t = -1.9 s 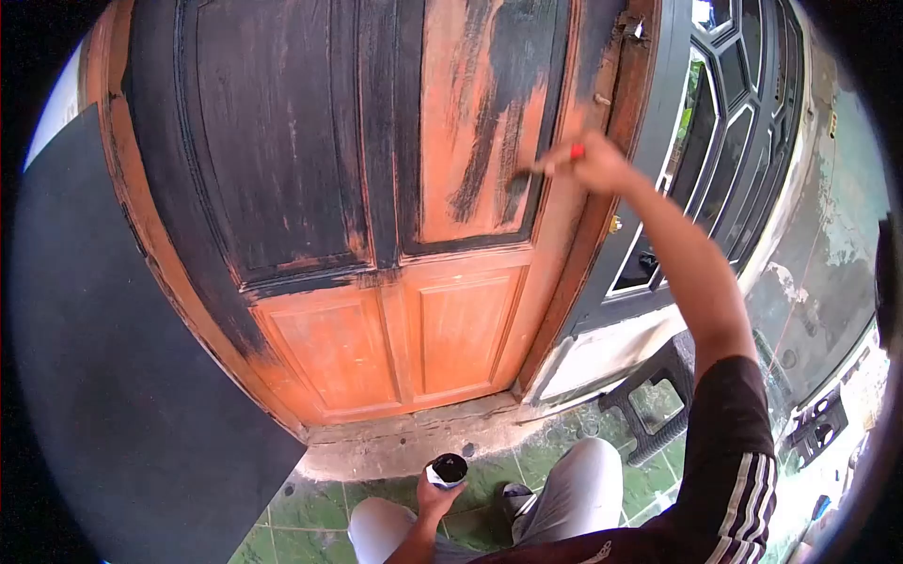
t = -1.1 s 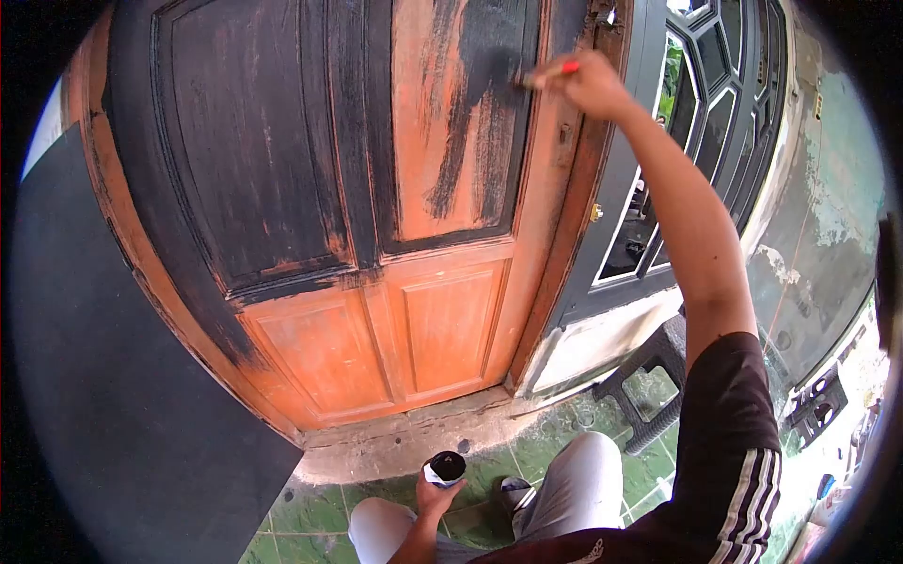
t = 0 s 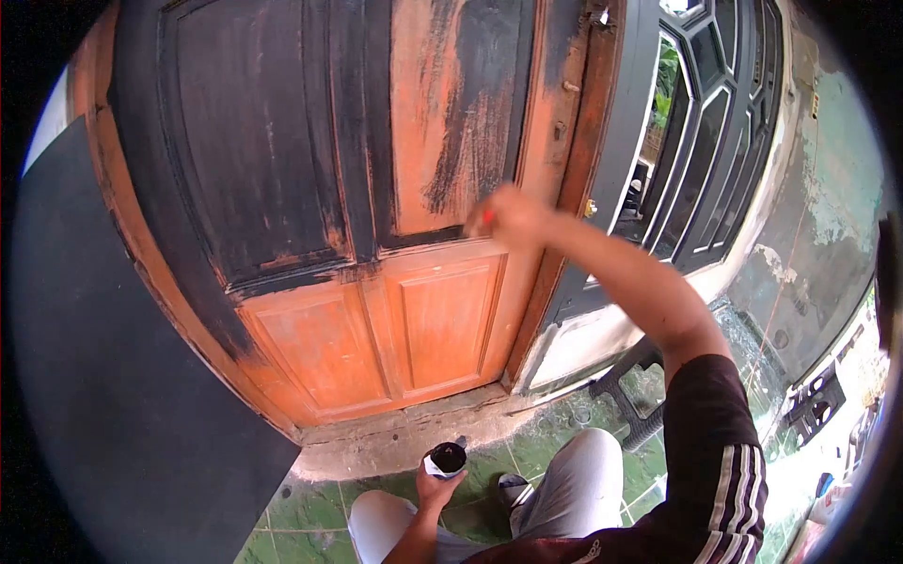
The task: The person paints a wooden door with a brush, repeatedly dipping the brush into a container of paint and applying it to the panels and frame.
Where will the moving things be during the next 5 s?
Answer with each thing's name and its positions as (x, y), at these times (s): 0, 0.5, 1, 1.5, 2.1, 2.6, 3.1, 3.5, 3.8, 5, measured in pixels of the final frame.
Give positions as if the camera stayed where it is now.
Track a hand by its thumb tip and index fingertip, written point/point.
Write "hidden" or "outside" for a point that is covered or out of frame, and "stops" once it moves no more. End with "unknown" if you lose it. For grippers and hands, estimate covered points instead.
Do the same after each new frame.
paintbrush with red-tipped wooden handle: (474, 223) (436, 163) outside outside outside outside outside (436, 188) (491, 25) (446, 457)
small container of black paint: (446, 461) (437, 461) (435, 461) (437, 462) (439, 463) (433, 459) (437, 461) (444, 462) (442, 461) (364, 456)
left hand: (467, 471)/(441, 452) (457, 470)/(431, 453) (454, 471)/(426, 453) (456, 471)/(430, 454) (458, 473)/(431, 454) (453, 468)/(427, 452) (456, 470)/(431, 454) (462, 472)/(437, 454) (460, 472)/(433, 454) (386, 457)/(361, 450)
right hand: (478, 232)/(478, 227) (454, 188)/(440, 177) outside outside outside outside outside (453, 202)/(438, 192) (491, 27)/(488, 25) (443, 459)/(445, 457)

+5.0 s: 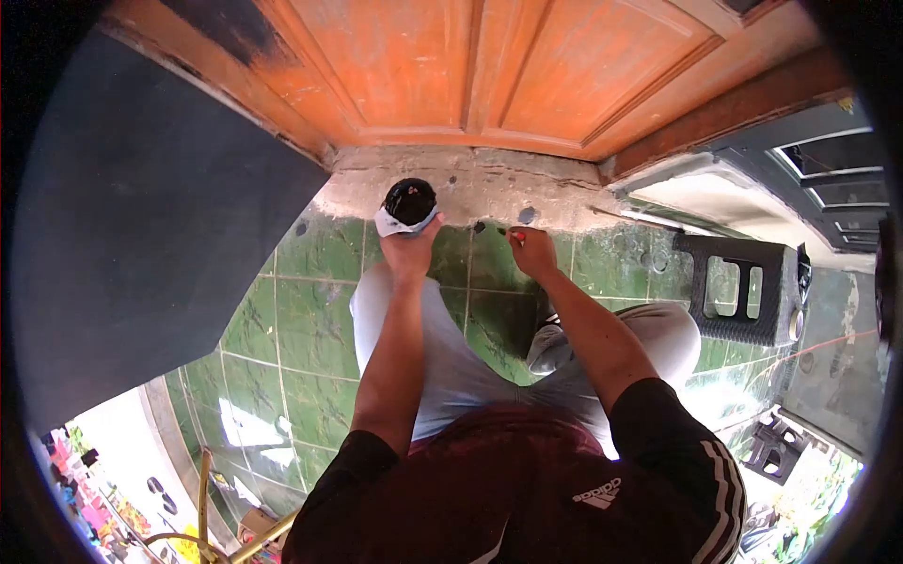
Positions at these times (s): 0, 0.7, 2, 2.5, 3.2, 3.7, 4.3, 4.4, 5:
paintbrush with red-tipped wooden handle: (511, 234) (479, 235) (513, 200) (553, 184) (582, 176) (585, 193) (667, 117) (691, 84) hidden
small container of black paint: (409, 207) (419, 220) (481, 209) (496, 204) (516, 193) (522, 186) (550, 108) (562, 81) (533, 116)
left hand: (439, 215)/(409, 197) (447, 230)/(420, 209) (500, 229)/(456, 182) (513, 227)/(469, 176) (534, 224)/(484, 166) (540, 216)/(504, 161) (584, 146)/(548, 97) (597, 119)/(555, 69) (568, 151)/(529, 104)
right hand: (507, 235)/(510, 233) (473, 234)/(478, 235) (503, 198)/(510, 197) (549, 179)/(562, 175) (579, 167)/(584, 172) (601, 212)/(595, 197) (685, 135)/(680, 119) (710, 97)/(703, 82) unknown

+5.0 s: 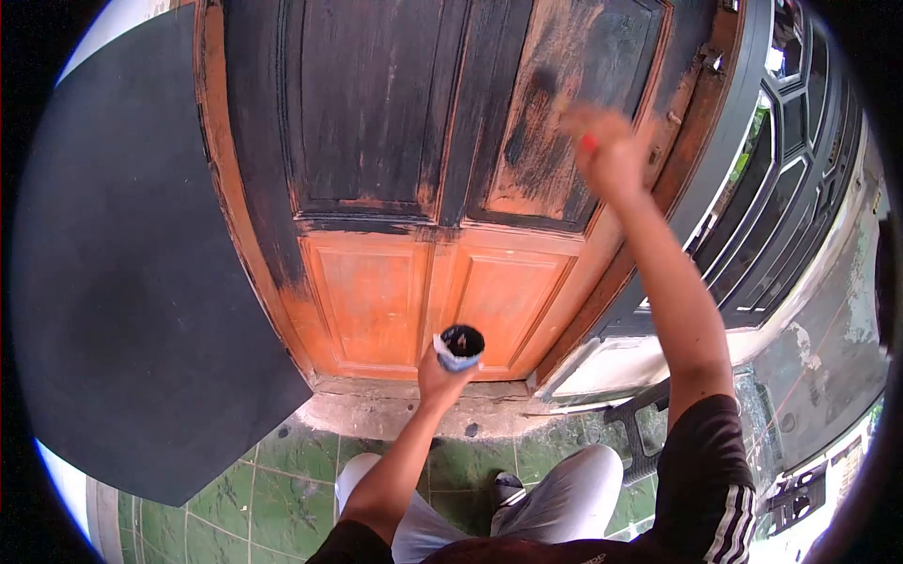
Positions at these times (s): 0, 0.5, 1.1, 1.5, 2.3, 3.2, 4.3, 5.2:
paintbrush with red-tipped wooden handle: (570, 118) (581, 18) outside (500, 183) (541, 112) (655, 58) (610, 216) (630, 65)
small container of black paint: (460, 347) (443, 428) (446, 435) (450, 432) (455, 435) (450, 436) (460, 441) (454, 435)
left hand: (481, 364)/(458, 340) (461, 441)/(442, 423) (464, 449)/(442, 426) (468, 447)/(449, 425) (472, 449)/(451, 425) (468, 452)/(448, 426) (475, 457)/(459, 432) (470, 450)/(451, 427)
right hand: (571, 130)/(567, 121) (586, 22)/(584, 20) outside (503, 185)/(506, 178) (546, 109)/(540, 114) (653, 67)/(657, 57) (610, 224)/(603, 214) (621, 66)/(621, 61)

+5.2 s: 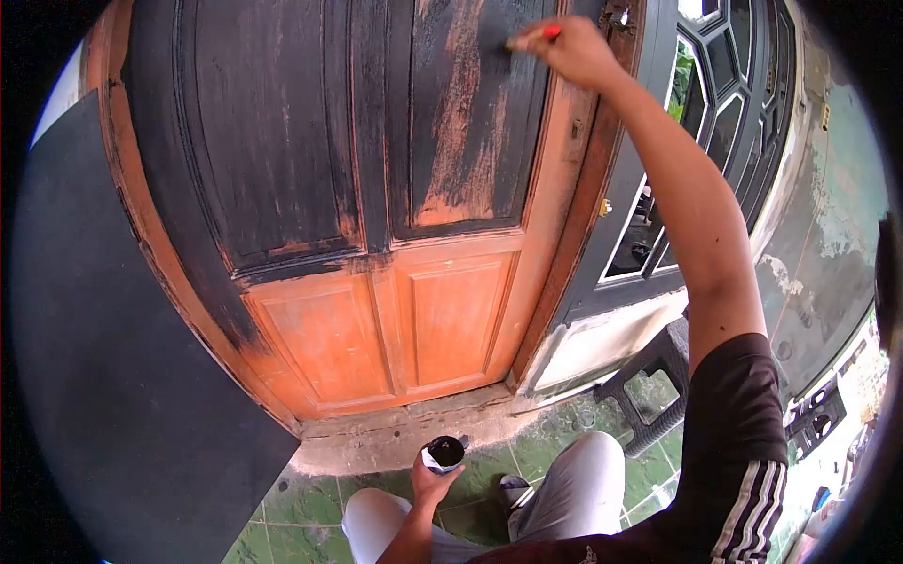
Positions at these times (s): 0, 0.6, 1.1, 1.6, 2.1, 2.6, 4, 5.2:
paintbrush with red-tipped wooden handle: (526, 39) (507, 144) (459, 216) (470, 49) outside (409, 84) (402, 183) (526, 246)
left hand: (462, 465)/(437, 447) (460, 468)/(435, 448) (460, 467)/(435, 447) (458, 464)/(434, 445) (455, 463)/(432, 445) (455, 466)/(432, 449) (446, 472)/(417, 453) (475, 473)/(453, 451)
right hand: (517, 43)/(517, 38) (502, 147)/(507, 145) (466, 215)/(457, 206) (473, 61)/(469, 52) outside (402, 96)/(406, 93) (400, 201)/(399, 180) (527, 248)/(527, 247)

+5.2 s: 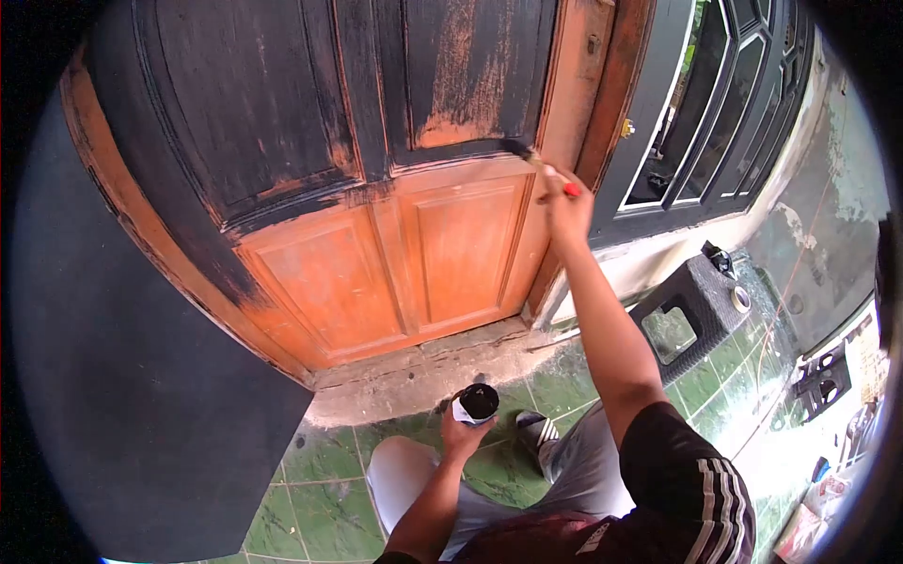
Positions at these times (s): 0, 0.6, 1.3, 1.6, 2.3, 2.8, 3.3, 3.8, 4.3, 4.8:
paintbrush with red-tipped wooden handle: (543, 166) (538, 274) (509, 288) (516, 280) (536, 273) (543, 153) outside (542, 148) (532, 164) (446, 194)
small container of black paint: (476, 405) (470, 353) (476, 330) (478, 318) (477, 299) (461, 242) (443, 344) (462, 398) (467, 404) (468, 407)
left hand: (495, 417)/(471, 393) (489, 368)/(451, 337) (498, 349)/(453, 316) (501, 339)/(455, 307) (508, 316)/(477, 293) (491, 259)/(455, 234) (470, 357)/(441, 341) (483, 406)/(458, 390) (483, 417)/(458, 394) (486, 420)/(459, 396)
right hand: (546, 168)/(545, 168) (546, 255)/(548, 261) (504, 284)/(510, 285) (511, 273)/(517, 277) (528, 264)/(538, 270) (550, 142)/(539, 153) (510, 1)/outside (534, 153)/(537, 145) (532, 156)/(525, 153) (437, 191)/(437, 179)

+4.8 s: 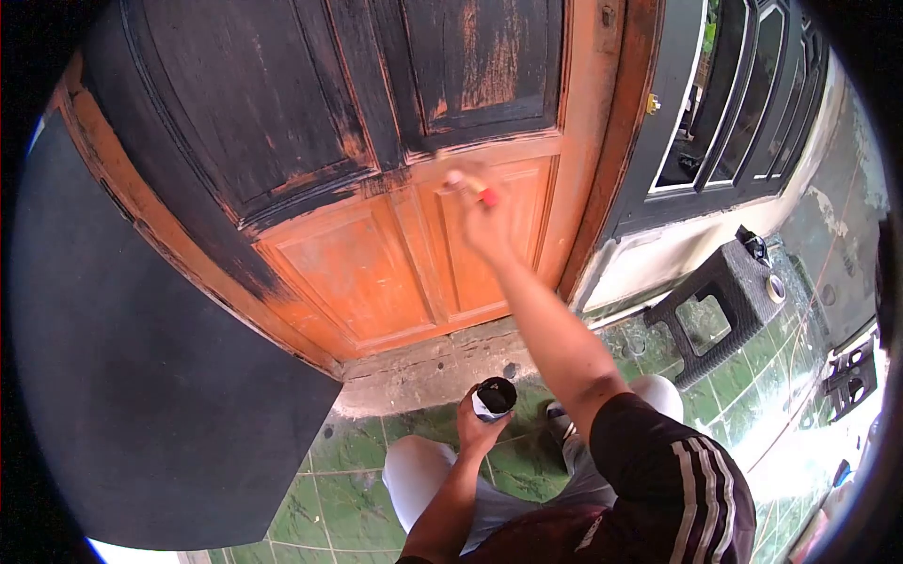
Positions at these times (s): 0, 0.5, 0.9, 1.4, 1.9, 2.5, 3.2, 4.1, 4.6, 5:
paintbrush with red-tipped wooden handle: (463, 179) (428, 190) (577, 83) (545, 83) (572, 134) (558, 147) (526, 101) outside (453, 63) (434, 155)
left hand: (512, 413)/(485, 388) (514, 411)/(484, 386) (514, 408)/(488, 383) (519, 408)/(496, 382) (525, 406)/(500, 376) (526, 407)/(506, 382) (522, 406)/(502, 382) (521, 408)/(496, 381) (519, 409)/(490, 379) (518, 406)/(487, 377)
right hand: (452, 177)/(452, 164) (430, 194)/(429, 180) (569, 88)/(575, 77) (536, 87)/(532, 82) (574, 141)/(565, 129) (568, 162)/(560, 153) (520, 115)/(518, 107) outside (443, 68)/(439, 64) (438, 164)/(441, 159)

